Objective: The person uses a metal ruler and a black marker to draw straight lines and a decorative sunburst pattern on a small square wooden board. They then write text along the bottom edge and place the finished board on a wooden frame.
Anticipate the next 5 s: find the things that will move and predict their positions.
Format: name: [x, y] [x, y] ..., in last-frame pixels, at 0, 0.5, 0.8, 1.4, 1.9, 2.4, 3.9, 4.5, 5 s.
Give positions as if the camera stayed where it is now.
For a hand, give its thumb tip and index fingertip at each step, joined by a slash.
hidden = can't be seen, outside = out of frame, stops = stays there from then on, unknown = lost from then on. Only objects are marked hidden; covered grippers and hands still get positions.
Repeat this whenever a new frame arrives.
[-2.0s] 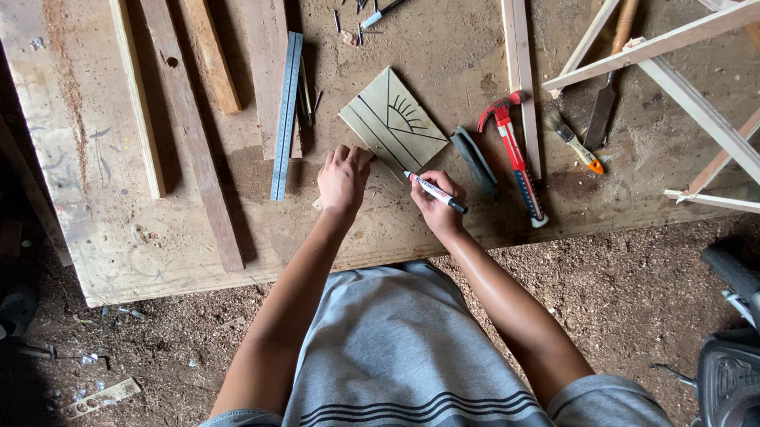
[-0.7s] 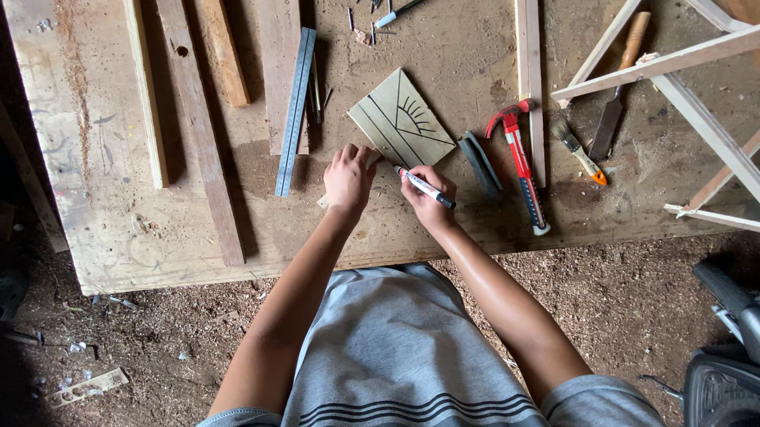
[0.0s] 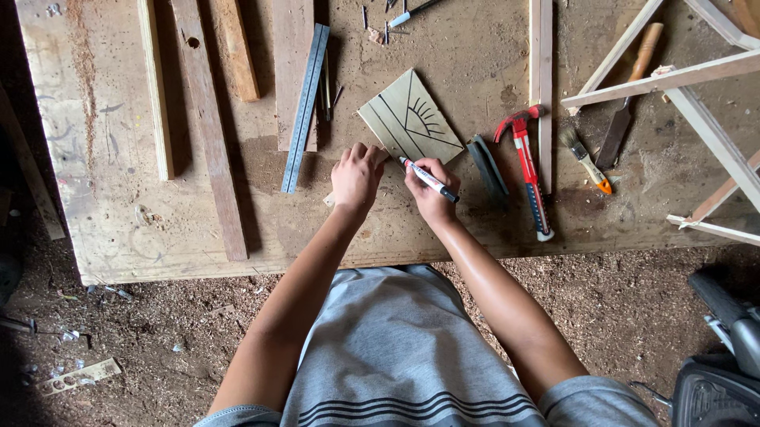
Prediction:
black marker with white barrel: [430, 179] [427, 173] [424, 175] [414, 164] [411, 153] [406, 145] [387, 127] [475, 186] [464, 184]
right hand: [407, 168]/[415, 165] [406, 159]/[413, 159] [402, 165]/[409, 163] [393, 152]/[401, 149] [390, 142]/[398, 141] [384, 133]/[392, 132] [367, 119]/[375, 119] [452, 170]/[460, 171] [443, 172]/[451, 173]

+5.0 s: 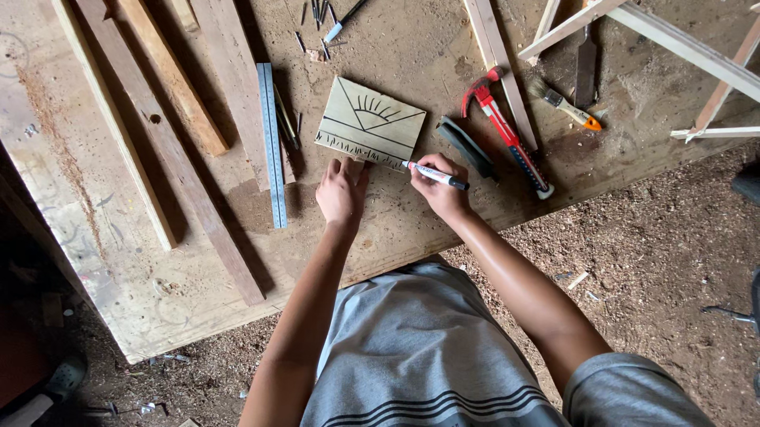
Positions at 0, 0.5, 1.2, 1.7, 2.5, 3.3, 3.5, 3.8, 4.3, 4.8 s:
small wooden sign board with sunburst drawing: [370, 123] [369, 122] [367, 123] [364, 120] [360, 119] [361, 119] [361, 117] [366, 119] [378, 102] [460, 102]
black marker with white barrel: [435, 174] [432, 175] [413, 175] [403, 166] [375, 168] [359, 155] [362, 153] [405, 147] [450, 182] [382, 127]
left hand: [366, 172]/[349, 166] [365, 172]/[347, 165] [362, 172]/[346, 165] [361, 171]/[345, 164] [360, 167]/[345, 166] [361, 172]/[346, 168] [359, 170]/[346, 168] [364, 168]/[354, 162] [373, 154]/[371, 150] [454, 183]/[445, 160]
right hand: [410, 168]/[419, 168] [407, 171]/[416, 170] [392, 169]/[402, 168] [385, 162]/[393, 160] [362, 159]/[370, 156] [351, 152]/[358, 148] [349, 148]/[356, 147] [396, 133]/[397, 120] [448, 174]/[462, 131] [426, 185]/[435, 164]

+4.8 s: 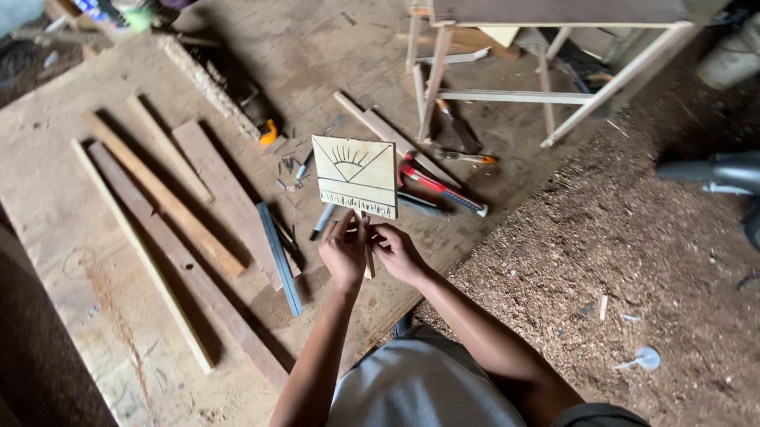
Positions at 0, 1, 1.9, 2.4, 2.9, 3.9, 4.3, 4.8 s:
small wooden sign board with sunburst drawing: [355, 177] [443, 122] [327, 43] [368, 42] [369, 73] outside outside outside
wooden frame with dark plywood top: [534, 59] [534, 59] [534, 59] [534, 59] [534, 59] [534, 59] [534, 59] [541, 40]
left hand: [364, 220]/[353, 210] [475, 197]/[481, 188] [413, 68]/[401, 68] [442, 93]/[427, 97] [448, 98]/[438, 87] [381, 73]/[377, 53] [375, 4]/outside [379, 49]/[376, 26]
right hand: [371, 242]/[370, 226] [471, 221]/[476, 195] [475, 166]/[471, 141] [435, 140]/[439, 112] [442, 122]/[437, 110] [444, 103]/[448, 85] [439, 117]/[445, 106] [469, 65]/[472, 69]

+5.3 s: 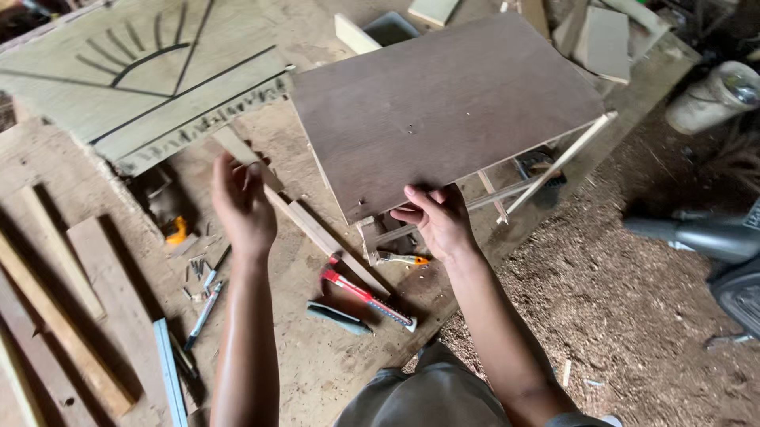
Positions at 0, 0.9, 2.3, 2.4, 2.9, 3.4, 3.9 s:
small wooden sign board with sunburst drawing: [148, 77] outside [358, 20] [361, 21] outside outside outside
wooden frame with dark plywood top: [445, 125] [465, 132] stops
left hand: [256, 170]/[253, 155] [249, 87]/[242, 58] [334, 87]/[331, 61] [335, 85]/[332, 60] [324, 75]/[320, 51] [324, 84]/[311, 52] [319, 83]/[312, 56]
right hand: [415, 192]/[420, 195] [321, 137]/[323, 129] [340, 103]/[335, 90] [339, 102]/[336, 90] [340, 91]/[337, 85] [327, 80]/[324, 75] [320, 82]/[313, 79]

